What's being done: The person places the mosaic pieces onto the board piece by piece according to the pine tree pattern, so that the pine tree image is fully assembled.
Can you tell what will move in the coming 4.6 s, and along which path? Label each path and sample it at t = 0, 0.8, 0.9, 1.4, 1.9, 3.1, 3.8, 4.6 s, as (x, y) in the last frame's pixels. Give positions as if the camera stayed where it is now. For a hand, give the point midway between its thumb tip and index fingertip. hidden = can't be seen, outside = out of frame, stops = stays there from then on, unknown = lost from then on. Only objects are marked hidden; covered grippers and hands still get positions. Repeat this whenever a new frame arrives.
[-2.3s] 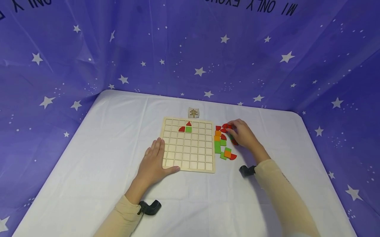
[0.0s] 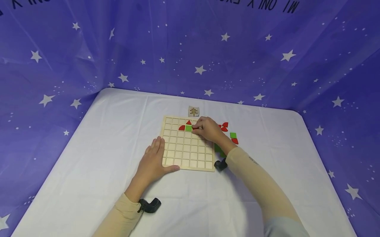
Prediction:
right hand: (190, 130) (192, 129) (192, 129) (192, 130) (197, 127) (227, 125) stops

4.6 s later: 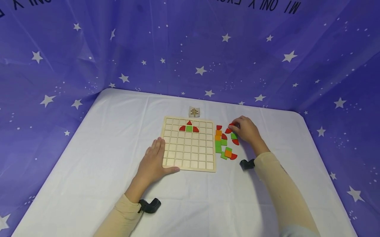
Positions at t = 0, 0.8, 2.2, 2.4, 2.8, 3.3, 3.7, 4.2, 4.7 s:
red quarter-circle tile: (232, 125) (212, 123) (175, 134) stops
right hand: (230, 126) (209, 124) (172, 136) (171, 136) (171, 135) (171, 135) (173, 132) (206, 131) (228, 138)

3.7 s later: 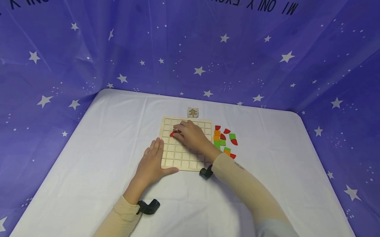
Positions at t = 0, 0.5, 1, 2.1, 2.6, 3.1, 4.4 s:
green square tile: (232, 136) (232, 136) (232, 136) (231, 137) (229, 134) (206, 132) (179, 135)
right hand: (172, 132) (205, 131) (227, 138) (230, 138) (228, 135) (204, 133) (178, 138)

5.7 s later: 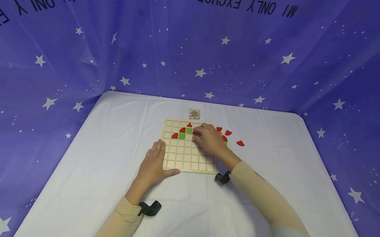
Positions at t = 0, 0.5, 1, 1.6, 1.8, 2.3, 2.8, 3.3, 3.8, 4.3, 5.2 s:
right hand: (192, 135) (218, 137) (221, 138) (222, 134) (221, 133) (221, 133) (222, 132) (220, 134) (220, 134) (219, 134) (216, 132)

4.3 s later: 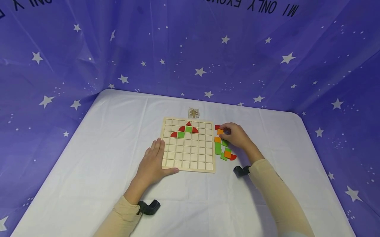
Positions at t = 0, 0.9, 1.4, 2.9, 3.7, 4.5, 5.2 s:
orange square tile: (220, 132) (217, 130) (196, 133) (187, 136) stops
right hand: (218, 133) (215, 131) (195, 136) (186, 138) (187, 137) (215, 137) (226, 155)

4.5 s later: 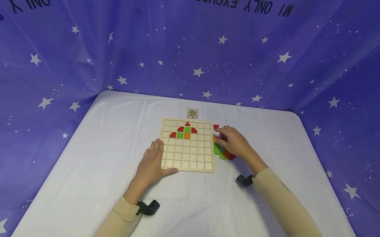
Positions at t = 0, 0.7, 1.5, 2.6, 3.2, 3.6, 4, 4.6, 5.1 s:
green square tile: (217, 151) (217, 151) (217, 151) (218, 152) (218, 152) (218, 152) (218, 152) (217, 151) (212, 142)
right hand: (214, 137) (224, 154) (221, 152) (215, 155) (215, 155) (215, 154) (215, 154) (214, 154) (209, 144)

